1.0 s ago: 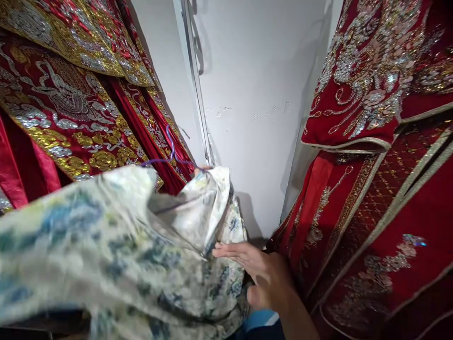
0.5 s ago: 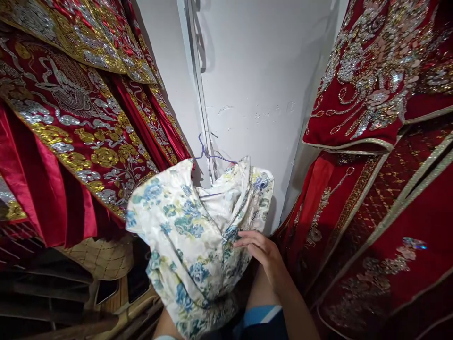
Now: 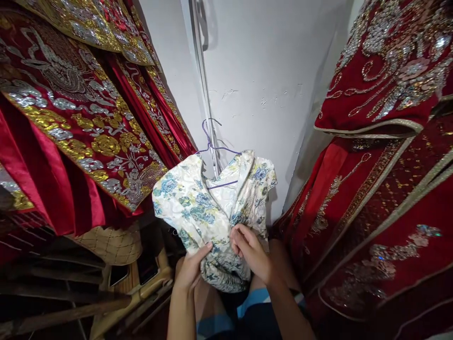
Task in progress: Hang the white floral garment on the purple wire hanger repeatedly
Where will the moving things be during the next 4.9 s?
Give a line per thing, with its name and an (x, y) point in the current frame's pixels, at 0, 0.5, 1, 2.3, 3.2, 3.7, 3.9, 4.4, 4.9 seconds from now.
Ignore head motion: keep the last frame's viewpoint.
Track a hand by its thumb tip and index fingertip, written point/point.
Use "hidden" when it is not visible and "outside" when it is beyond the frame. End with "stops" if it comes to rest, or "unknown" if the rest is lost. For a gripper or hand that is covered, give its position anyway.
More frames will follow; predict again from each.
white floral garment: (216, 217) (208, 216) (215, 204) (215, 215) (221, 206) (235, 203) (237, 212) (237, 252) (221, 224)
right hand: (234, 231)/(234, 240) (229, 221)/(236, 234) (237, 228)/(242, 240) (223, 166)/(226, 173) (227, 208)/(231, 214) (234, 227)/(241, 235) (238, 223)/(245, 233) (231, 236)/(232, 229) (230, 175)/(224, 170)

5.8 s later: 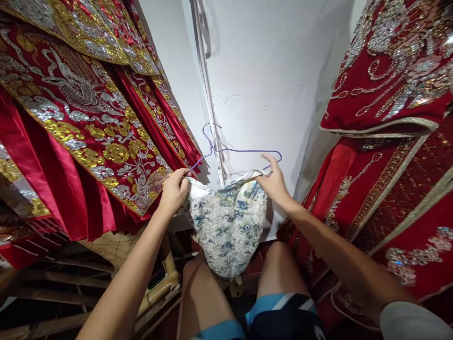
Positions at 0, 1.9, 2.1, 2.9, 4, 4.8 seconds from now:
white floral garment: (226, 222) (229, 196) (204, 259) (226, 217) (220, 216) (222, 215)
purple wire hanger: (225, 161) (198, 143) (207, 145) (229, 150) (222, 162) (222, 162)
left hand: (186, 179)/(194, 175) (174, 177)/(176, 178) unknown
right hand: (255, 176)/(258, 159) (274, 125)/(248, 134) (228, 300)/(200, 278) (276, 157)/(277, 167) (232, 228)/(241, 240) (240, 230)/(244, 250)

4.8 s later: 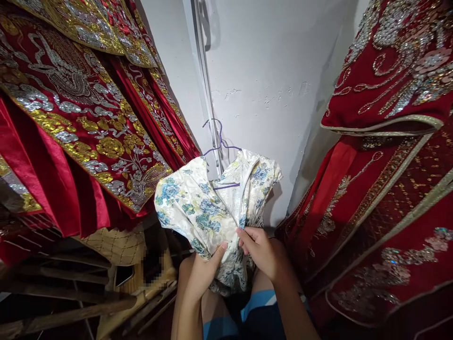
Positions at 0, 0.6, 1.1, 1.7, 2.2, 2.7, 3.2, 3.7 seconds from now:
white floral garment: (219, 212) (219, 203) (217, 207) (226, 208) (221, 197) (232, 217) (236, 256) (235, 230)
left hand: (227, 243)/(221, 230) (229, 239)/(225, 231) (233, 238)/(234, 246) (217, 181)/(220, 173) (162, 158)/(171, 167) (187, 208)/(190, 213) (233, 207)/(238, 208) (214, 237)/(209, 245)
right hand: (237, 227)/(241, 248) (233, 230)/(234, 249) (227, 190)/(228, 202) (223, 167)/(223, 182) (230, 199)/(232, 212) (239, 224)/(242, 239) (232, 239)/(229, 226) (232, 176)/(227, 170)

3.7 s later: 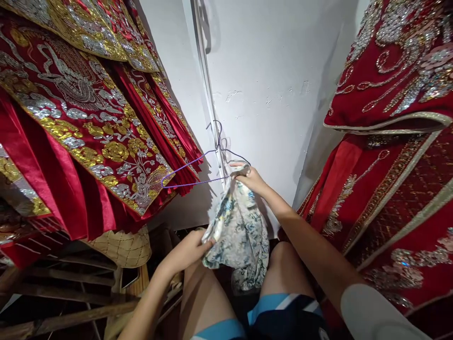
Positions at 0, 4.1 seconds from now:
white floral garment: (239, 231) (222, 217)
left hand: (218, 239)/(213, 247) (221, 242)/(217, 229)
right hand: (235, 178)/(230, 172) (238, 236)/(245, 251)

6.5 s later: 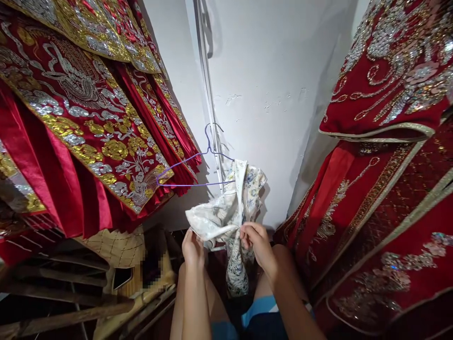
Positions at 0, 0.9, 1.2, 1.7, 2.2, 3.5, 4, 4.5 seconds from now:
white floral garment: (232, 215) (246, 245) (221, 232) (221, 226) (221, 230) (225, 222) (237, 211) (230, 210)
purple wire hanger: (207, 168) (207, 168) (207, 168) (207, 168) (227, 167) (218, 165) (216, 160) (211, 161)
left hand: (194, 225)/(193, 228) (231, 253)/(221, 263) (198, 227)/(192, 238) (173, 191)/(179, 187) (171, 201)/(169, 205) (178, 176)/(188, 168) (180, 171)/(178, 176) (178, 173)/(182, 173)
right hand: (241, 229)/(242, 241) (241, 206)/(236, 204) (227, 178)/(222, 177) (242, 188)/(242, 193) (244, 191)/(242, 194) (256, 176)/(258, 161) (262, 161)/(266, 165) (269, 170)/(259, 175)

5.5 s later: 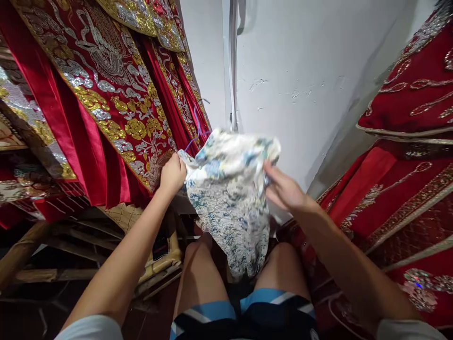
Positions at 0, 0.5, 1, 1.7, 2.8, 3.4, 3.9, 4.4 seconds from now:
white floral garment: (232, 196) (169, 259) (241, 203) (231, 210) (237, 196) (238, 196) (240, 202) (236, 202)
purple wire hanger: (196, 140) (187, 207) (260, 139) (239, 154) stops
right hand: (254, 171)/(236, 163) (250, 196)/(242, 196) (320, 158)/(314, 160) (280, 214)/(280, 214) (243, 236)/(239, 244) (246, 160)/(241, 165) (246, 175)/(244, 180) (246, 219)/(244, 227)

